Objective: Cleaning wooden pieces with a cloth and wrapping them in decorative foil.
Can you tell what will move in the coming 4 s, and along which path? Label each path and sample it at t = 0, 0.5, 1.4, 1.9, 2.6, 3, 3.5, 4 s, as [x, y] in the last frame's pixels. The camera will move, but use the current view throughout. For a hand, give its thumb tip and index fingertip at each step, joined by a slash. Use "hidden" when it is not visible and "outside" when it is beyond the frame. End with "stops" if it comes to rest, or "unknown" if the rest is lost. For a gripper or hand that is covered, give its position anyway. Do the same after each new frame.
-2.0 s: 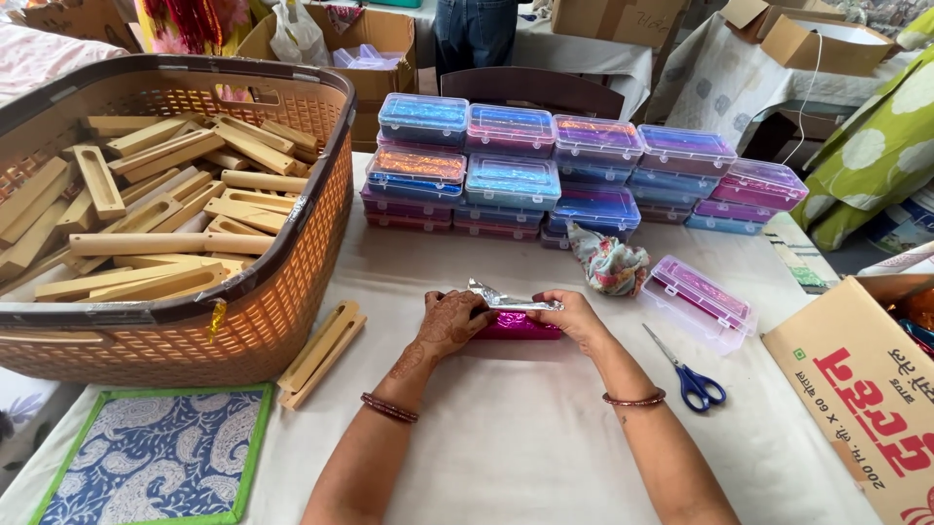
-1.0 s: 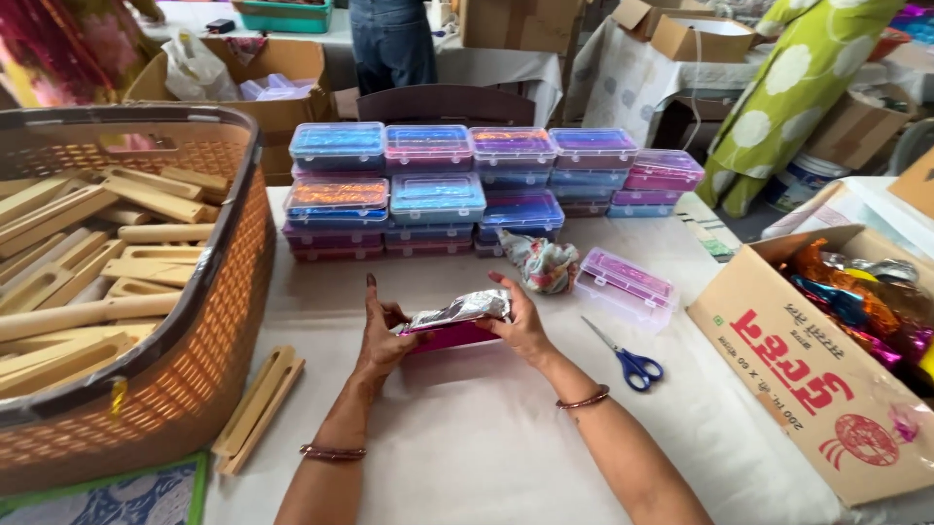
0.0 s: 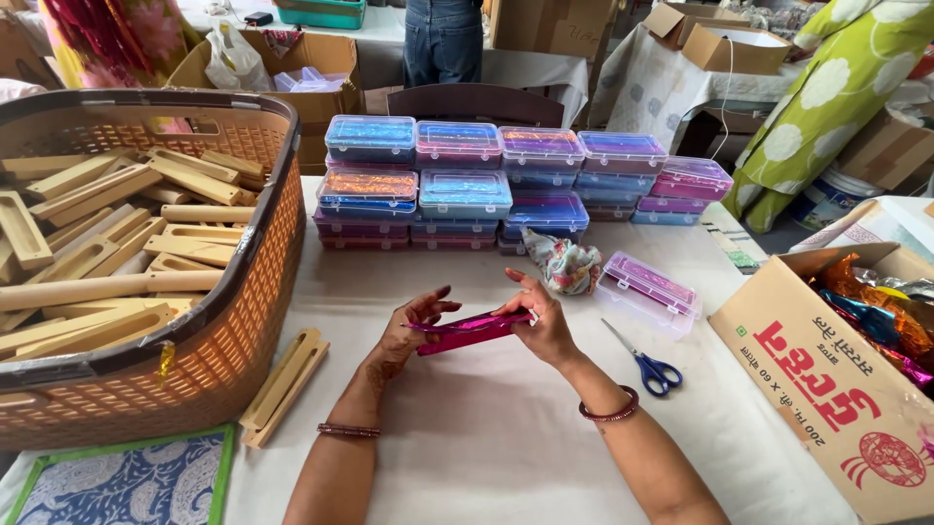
left hand: [446, 337]/[446, 285] [453, 341]/[454, 326] [439, 333]/[455, 322] [440, 326]/[450, 315] [450, 327]/[452, 320] [446, 329]/[454, 318] [441, 340]/[446, 321] [445, 334]/[446, 322]
right hand: [512, 323]/[508, 270] [503, 320]/[515, 276] [506, 331]/[500, 322] [502, 341]/[495, 319] [506, 324]/[498, 315] [511, 329]/[496, 316] [504, 344]/[496, 319] [507, 326]/[499, 311]

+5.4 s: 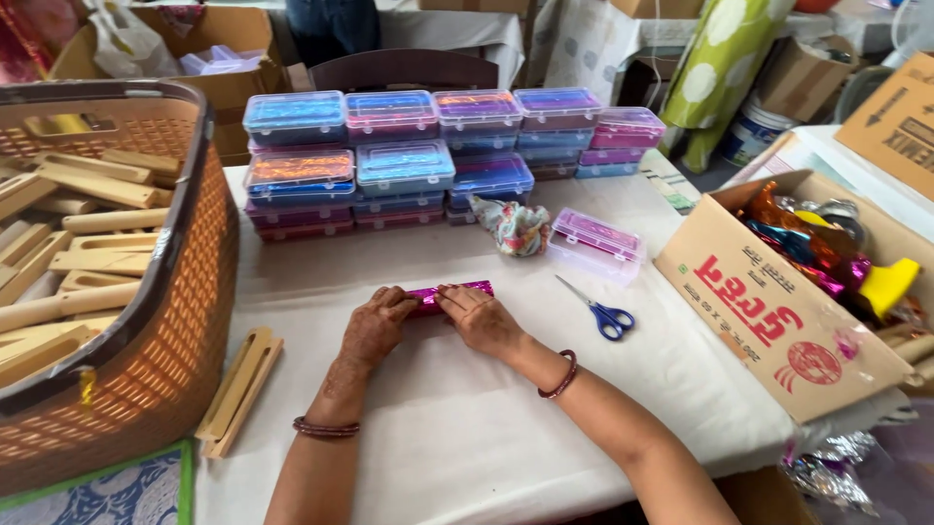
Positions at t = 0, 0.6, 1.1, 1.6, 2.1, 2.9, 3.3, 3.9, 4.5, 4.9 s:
shiny magenta foil sheet: [438, 298] [547, 278] [628, 236] [590, 272] [581, 229] [577, 226] [598, 233] stops
floral cleaning cloth: [515, 227] [515, 227] [515, 227] [515, 227] [515, 227] [515, 227] [515, 227] [515, 227] [423, 283] [424, 286]
clear hinged plastic box: [595, 245] [595, 245] [595, 245] [595, 245] [585, 233] [590, 226] [584, 232] [591, 227] [600, 230] [600, 230]
slotted wooden piece: [247, 397] [247, 397] [247, 397] [247, 397] [247, 397] [247, 397] [247, 397] [247, 397] [247, 397] [277, 372]
left hand: [404, 310]/[417, 300] [412, 302]/[401, 283] [409, 307]/[398, 292] [413, 310]/[401, 293] [411, 312]/[400, 294] [414, 310]/[403, 292] [412, 311]/[402, 292] [411, 313]/[400, 293] [372, 293]/[356, 279] [275, 308]/[273, 308]
right hand: [456, 310]/[441, 295] [550, 290]/[550, 268] [631, 249]/[632, 232] [598, 271]/[589, 265] [598, 235]/[596, 217] [584, 241]/[586, 221] [566, 240]/[568, 236] [554, 248]/[559, 222] [412, 310]/[424, 295] [410, 318]/[424, 301]

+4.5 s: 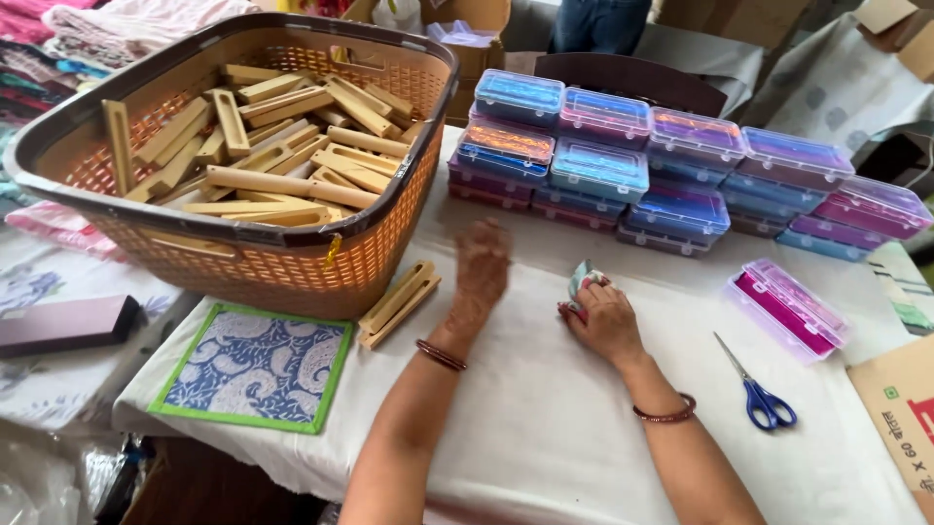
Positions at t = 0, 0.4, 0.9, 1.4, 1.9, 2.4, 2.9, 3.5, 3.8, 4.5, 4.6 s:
floral cleaning cloth: [584, 287] [583, 290] [584, 287] [585, 289] [604, 288] [612, 283] [597, 287] stops
slotted wooden piece: [395, 296] [389, 302] [455, 283] [172, 116] hidden hidden hidden hidden hidden hidden hidden
slotted wooden piece: [403, 311] [433, 305] [469, 297] [459, 297] [459, 297] [459, 297] [459, 297] [459, 297] [459, 297] [461, 297] [470, 300]
slotted wooden piece: hidden hidden hidden hidden hidden hidden hidden [491, 254] [454, 283] [447, 286] [467, 288]
slotted wooden piece: hidden hidden hidden hidden hidden hidden [363, 142] [482, 248] [464, 240] [418, 275] [418, 275]
left hand: [533, 277]/[524, 260] [449, 256]/[446, 256] [492, 269]/[491, 243] [278, 59]/[295, 18] [377, 197]/[377, 137] [379, 212]/[375, 173] [377, 148]/[363, 130] [502, 252]/[513, 235] [479, 256]/[479, 229] [490, 300]/[472, 267] [500, 300]/[493, 274]
right hand: [564, 306]/[579, 298] [560, 313]/[577, 304] [562, 314]/[579, 306] [562, 313]/[578, 304] [582, 308]/[599, 303] [594, 302]/[608, 293] [579, 306]/[592, 298] [577, 310]/[593, 303] stops

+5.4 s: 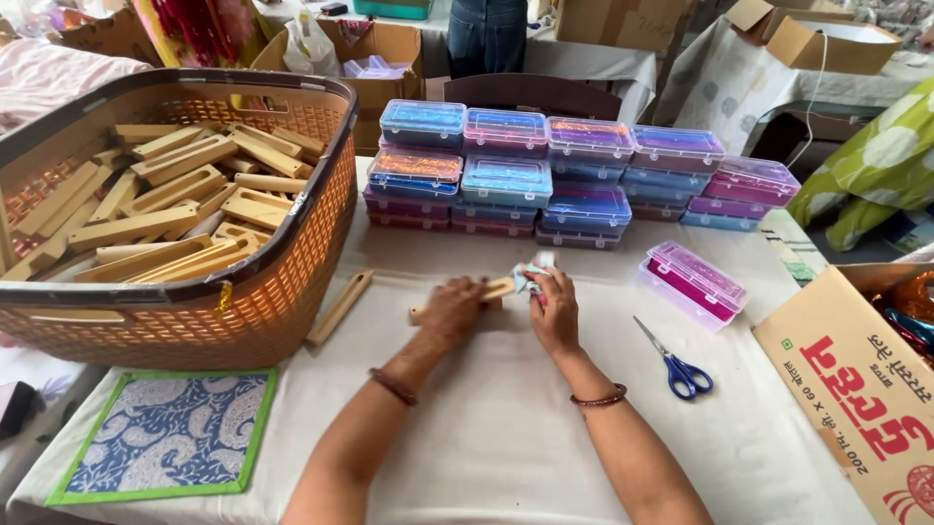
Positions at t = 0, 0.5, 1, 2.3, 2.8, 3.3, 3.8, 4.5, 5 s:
floral cleaning cloth: [534, 274] [541, 286] [528, 290] [522, 278] [518, 284] [546, 271] [531, 276] [525, 280] [520, 270]
slotted wooden piece: [460, 309] [497, 319] [493, 309] [492, 302] [502, 310] [512, 313] [513, 318] [514, 317] [501, 313]
slotted wooden piece: [489, 290] [497, 307] hidden [583, 300] [488, 288] [502, 294] [502, 301] [501, 295] [489, 298]
left hand: [481, 298]/[478, 287] [509, 336]/[495, 285] [473, 318]/[479, 283] [479, 289]/[484, 294] [478, 294]/[485, 280] [486, 303]/[492, 285] [506, 331]/[509, 302] [488, 314]/[488, 302] [501, 323]/[494, 302]
right hand: [528, 298]/[525, 277] [538, 292]/[541, 277] [505, 304]/[511, 281] [525, 294]/[520, 278] [511, 296]/[513, 283] [530, 287]/[533, 264] [522, 292]/[528, 267] [528, 295]/[534, 281] [522, 290]/[524, 265]

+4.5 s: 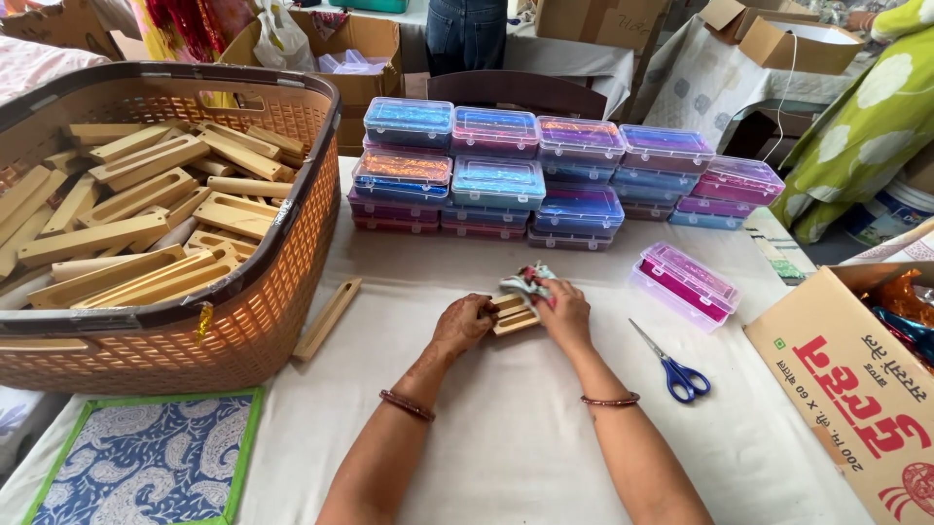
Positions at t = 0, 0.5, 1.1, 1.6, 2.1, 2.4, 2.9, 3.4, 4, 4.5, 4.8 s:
floral cleaning cloth: [530, 283] [527, 274] [527, 279] [542, 299] [508, 292] [557, 273] [509, 304] [586, 267] [568, 279] [540, 289] [527, 286]
slotted wooden piece: [520, 321] [506, 318] [517, 324] [517, 321] [522, 314] [525, 309] [518, 276] [516, 279] [524, 302] [508, 309] [506, 276]
slotted wooden piece: [512, 302] [501, 307] [509, 310] [508, 296] [526, 286] [521, 292] [516, 306] stops
left hand: [494, 319]/[493, 307] [509, 329]/[500, 307] [502, 318]/[508, 298] [501, 316]/[500, 290] [508, 325]/[500, 286] [512, 331]/[509, 300] [504, 301]/[504, 290] [509, 296]/[510, 288] [523, 316]/[514, 301] [502, 295]/[515, 299] [497, 292]/[505, 288]
right hand: [534, 299]/[539, 284] [530, 295]/[531, 269] [535, 292]/[543, 269] [549, 301]/[547, 299] [512, 318]/[510, 310] [555, 293]/[556, 285] [503, 330]/[511, 323] [567, 281]/[577, 267] [566, 278]/[568, 268] [516, 309]/[528, 276] [521, 307]/[529, 283]

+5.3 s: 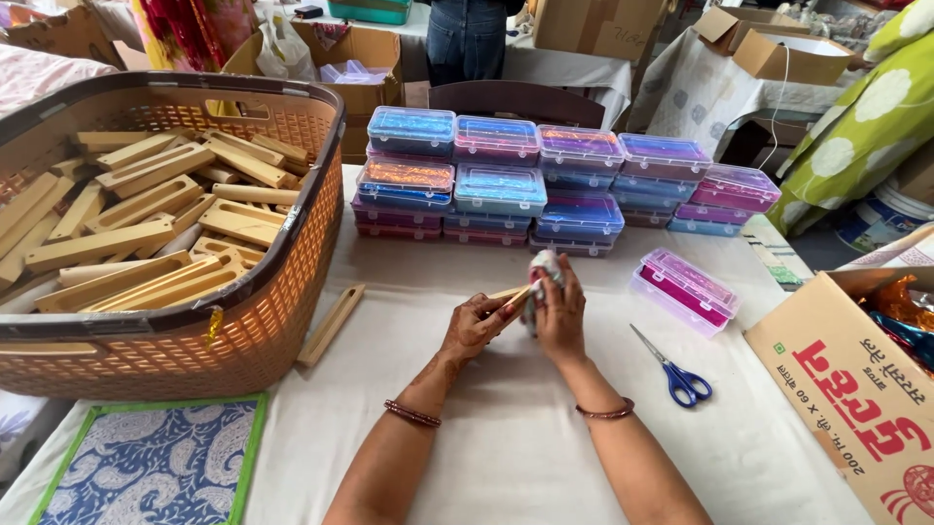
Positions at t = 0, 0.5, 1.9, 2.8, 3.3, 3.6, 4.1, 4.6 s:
floral cleaning cloth: [543, 280] [533, 294] [497, 297] [535, 297] [526, 294] [516, 289] [580, 297] [498, 306]
slotted wooden piece: [509, 306] [505, 333] hidden [518, 349] stops
slotted wooden piece: [505, 295] [505, 295] [530, 291] [512, 304] [506, 313] [499, 281] [531, 329] hidden
left hand: [513, 306]/[514, 303] [502, 301]/[513, 301] [505, 309]/[516, 294] [487, 324]/[490, 296] [493, 320]/[491, 306] [487, 290]/[491, 278] [527, 339]/[514, 325] [520, 351]/[509, 341]
right hand: [534, 298]/[535, 270] [516, 305]/[521, 274] [490, 330]/[493, 299] [541, 314]/[534, 297] [531, 311]/[534, 298] [521, 313]/[526, 294] [589, 280]/[591, 279] [499, 323]/[508, 308]

